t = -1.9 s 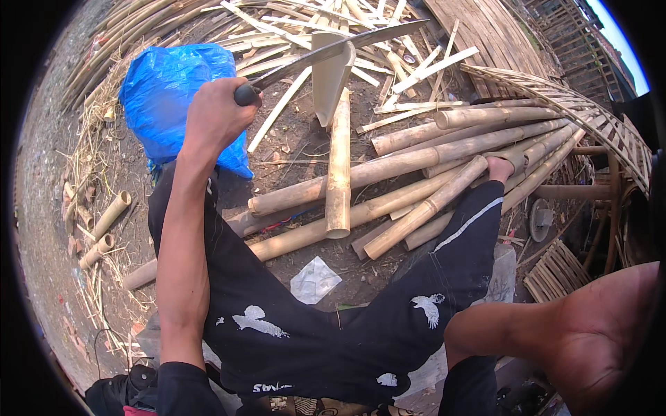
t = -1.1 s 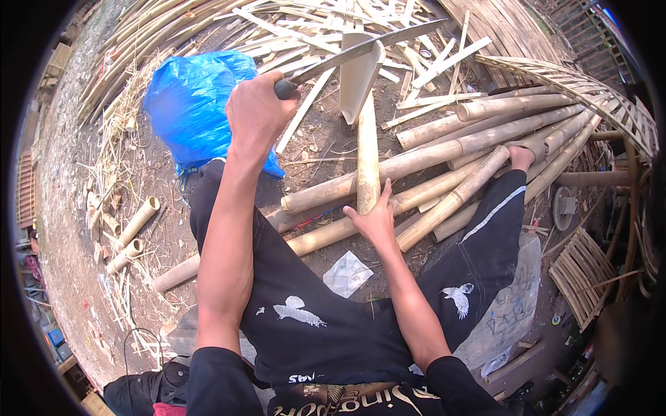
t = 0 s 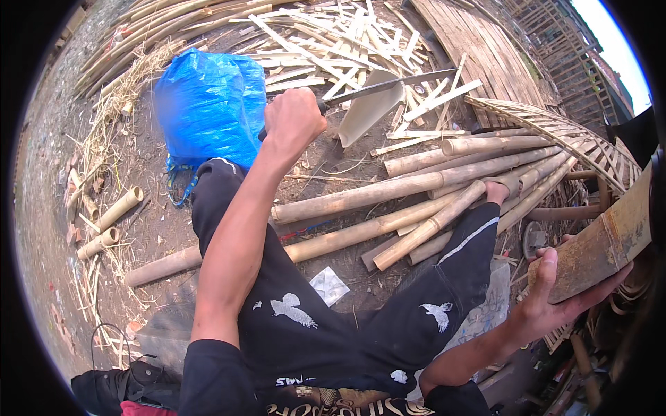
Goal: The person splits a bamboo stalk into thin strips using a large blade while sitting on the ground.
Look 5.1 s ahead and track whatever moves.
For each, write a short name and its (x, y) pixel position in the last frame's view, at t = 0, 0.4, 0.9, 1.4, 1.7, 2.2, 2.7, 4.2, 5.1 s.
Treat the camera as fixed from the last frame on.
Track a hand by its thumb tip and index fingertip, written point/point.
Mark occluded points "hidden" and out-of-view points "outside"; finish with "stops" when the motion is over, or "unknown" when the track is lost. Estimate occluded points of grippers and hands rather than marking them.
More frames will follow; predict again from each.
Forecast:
machete with black handle: (359, 93) (351, 97) (343, 100) (353, 107) (357, 105) (357, 106) (353, 114) (336, 126) (330, 136)
short thick bamboo pole: (609, 239) (431, 133) (601, 253) (431, 139) (424, 136) (600, 220) (430, 140) (598, 241) (477, 139)
wide split bamboo section: (368, 107) (365, 108) (360, 112) (374, 113) (374, 112) (368, 114) (375, 116) (367, 117) (371, 124)
left hand: (310, 115)/(304, 112) (304, 114)/(296, 109) (303, 117)/(295, 112) (316, 119)/(311, 114) (319, 123)/(315, 121) (315, 125)/(311, 125) (318, 133)/(314, 128) (305, 146)/(298, 141) (307, 145)/(306, 146)
right hand: (556, 254)/(624, 260) (410, 240)/(453, 185) (565, 283)/(599, 226) (411, 236)/(449, 184) (400, 217)/(443, 178) (584, 248)/(621, 202) (410, 203)/(443, 166) (622, 236)/(633, 216) (470, 220)/(457, 186)

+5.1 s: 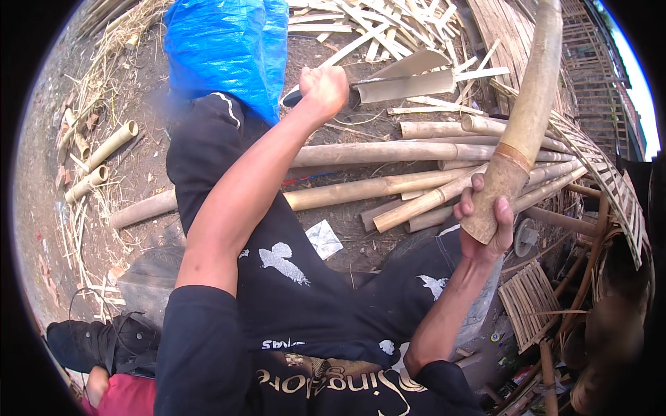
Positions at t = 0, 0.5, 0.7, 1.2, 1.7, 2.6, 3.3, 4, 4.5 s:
machete with black handle: (359, 84) (358, 87) (355, 88) (354, 81) (359, 81) (348, 81) stops
short thick bamboo pole: (526, 125) (434, 115) (437, 110) (561, 129) (435, 108) (419, 110) (404, 113) (559, 139) (498, 108)
wide split bamboo section: (406, 81) (407, 89) (406, 84) (409, 74) (407, 74) (397, 65) (394, 69) (406, 67) (406, 59)
left hand: (333, 88)/(331, 89) (334, 88)/(331, 89) (328, 91)/(327, 92) (330, 86)/(328, 88) (327, 86)/(324, 87) (321, 88)/(318, 89) (320, 87)/(319, 88) (324, 87)/(322, 90) (326, 83)/(325, 87)
right hand: (503, 203)/(492, 165) (420, 179)/(446, 139) (409, 171)/(445, 139) (528, 143)/(568, 134) (412, 170)/(444, 138) (401, 181)/(433, 147) (389, 172)/(415, 136) (477, 146)/(537, 157) (475, 155)/(503, 136)

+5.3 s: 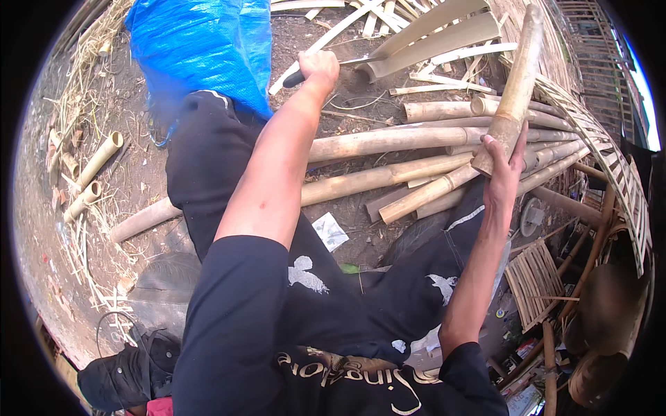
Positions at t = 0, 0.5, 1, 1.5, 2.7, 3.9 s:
machete with black handle: (352, 61) (363, 58) (348, 66) (348, 68) (367, 68) (509, 286)
short thick bamboo pole: (517, 92) (429, 106) (590, 132) (473, 94) (494, 163) (480, 320)
wide split bamboo section: (432, 40) (447, 40) (434, 42) (429, 46) (408, 33) (530, 308)
left hand: (327, 63)/(325, 69) (337, 55)/(336, 60) (329, 67)/(328, 73) (323, 68)/(323, 73) (350, 88)/(338, 90) (504, 280)/(506, 264)
right hand: (487, 138)/(518, 123) (402, 165)/(432, 135) (514, 117)/(574, 132) (450, 133)/(482, 107) (472, 268)/(470, 237) (463, 351)/(478, 346)

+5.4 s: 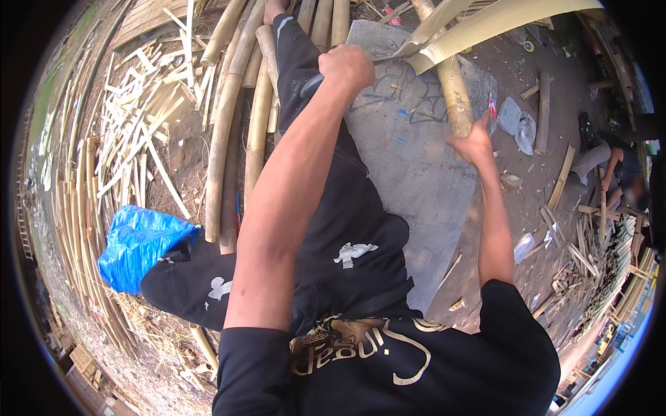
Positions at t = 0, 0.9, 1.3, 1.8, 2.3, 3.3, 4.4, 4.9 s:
machete with black handle: (381, 59) (342, 61) (207, 79) (166, 175) (179, 174) (189, 167) (175, 208) (184, 189)
short thick bamboo pole: (450, 73) (434, 105) (401, 92) stops
wide split bamboo section: (468, 23) (414, 29) (414, 29) (414, 29) (414, 29) (414, 29) (414, 29) (426, 39)
long bamboo slat: hidden (494, 169) (494, 169) (494, 169) (494, 169) (503, 67) (169, 155) (169, 155)
left hand: (359, 76)/(351, 68) (299, 89)/(290, 85) (201, 151)/(195, 166) (189, 232)/(190, 239) (199, 228)/(199, 236) (211, 209)/(215, 217) (201, 234)/(203, 242) (205, 224)/(202, 230)
right hand: (460, 133)/(493, 115) (429, 178)/(461, 160) (493, 190)/(500, 209) (464, 203)/(469, 218) (465, 208)/(469, 220) (533, 146)/(534, 151) (383, 11)/(390, 17) (391, 41)/(400, 43)

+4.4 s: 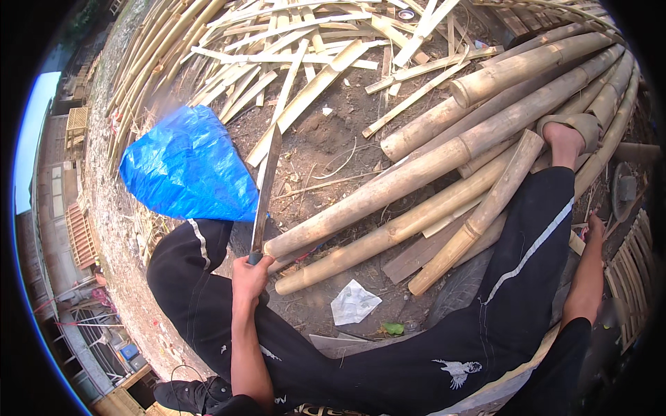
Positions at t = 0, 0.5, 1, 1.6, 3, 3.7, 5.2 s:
machete with black handle: (266, 192) (294, 177) (283, 182) (224, 194) (231, 211) (216, 132) (203, 167)
wide split bamboo section: (575, 242) (585, 256) (627, 196) (417, 115) (205, 195) (207, 190) (153, 216)
left hand: (272, 256)/(267, 267) (285, 244)/(276, 252) (286, 250)/(281, 263) (252, 269)/(254, 281) (246, 286)/(249, 301) (216, 209)/(213, 219) (218, 220)/(223, 211)
right hand: (595, 210)/(592, 216) (569, 225)/(570, 232) (615, 226)/(616, 223) (473, 186)/(488, 141) (238, 135)/(272, 79) (473, 288)/(530, 264) unknown

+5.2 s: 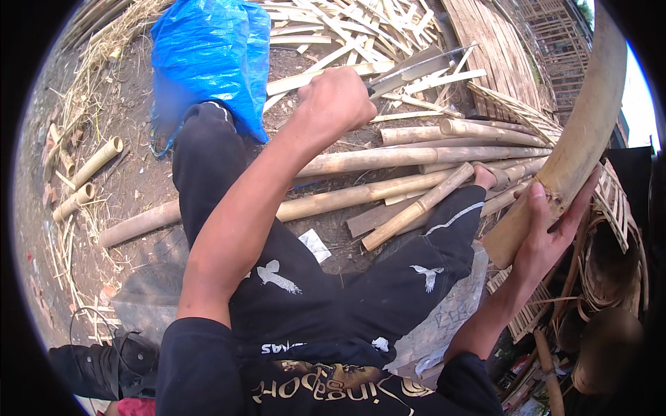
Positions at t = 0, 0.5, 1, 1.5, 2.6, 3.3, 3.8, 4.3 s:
machete with black handle: (401, 73) (399, 69) (397, 69) (370, 82) (361, 56) (345, 60) (337, 70) (347, 72)
short thick bamboo pole: (572, 156) (543, 137) (496, 124) (471, 125) (454, 111) (458, 122) (423, 111) (425, 103)
wide split bamboo section: (408, 71) (409, 72) (401, 77) (398, 95) (398, 78) (381, 69) (370, 66) (391, 67)
left hand: (357, 105)/(342, 102) (357, 105)/(339, 96) (341, 100)/(328, 91) (306, 89)/(302, 87) (318, 54)/(313, 55) (283, 61)/(279, 59) (278, 68)/(275, 67) (296, 76)/(291, 72)
right hand: (534, 185)/(586, 167) (515, 187)/(554, 157) (484, 164)/(518, 132) (457, 175)/(486, 140) (446, 163)/(483, 131) (443, 159)/(479, 128) (408, 160)/(436, 127) (408, 155)/(440, 127)

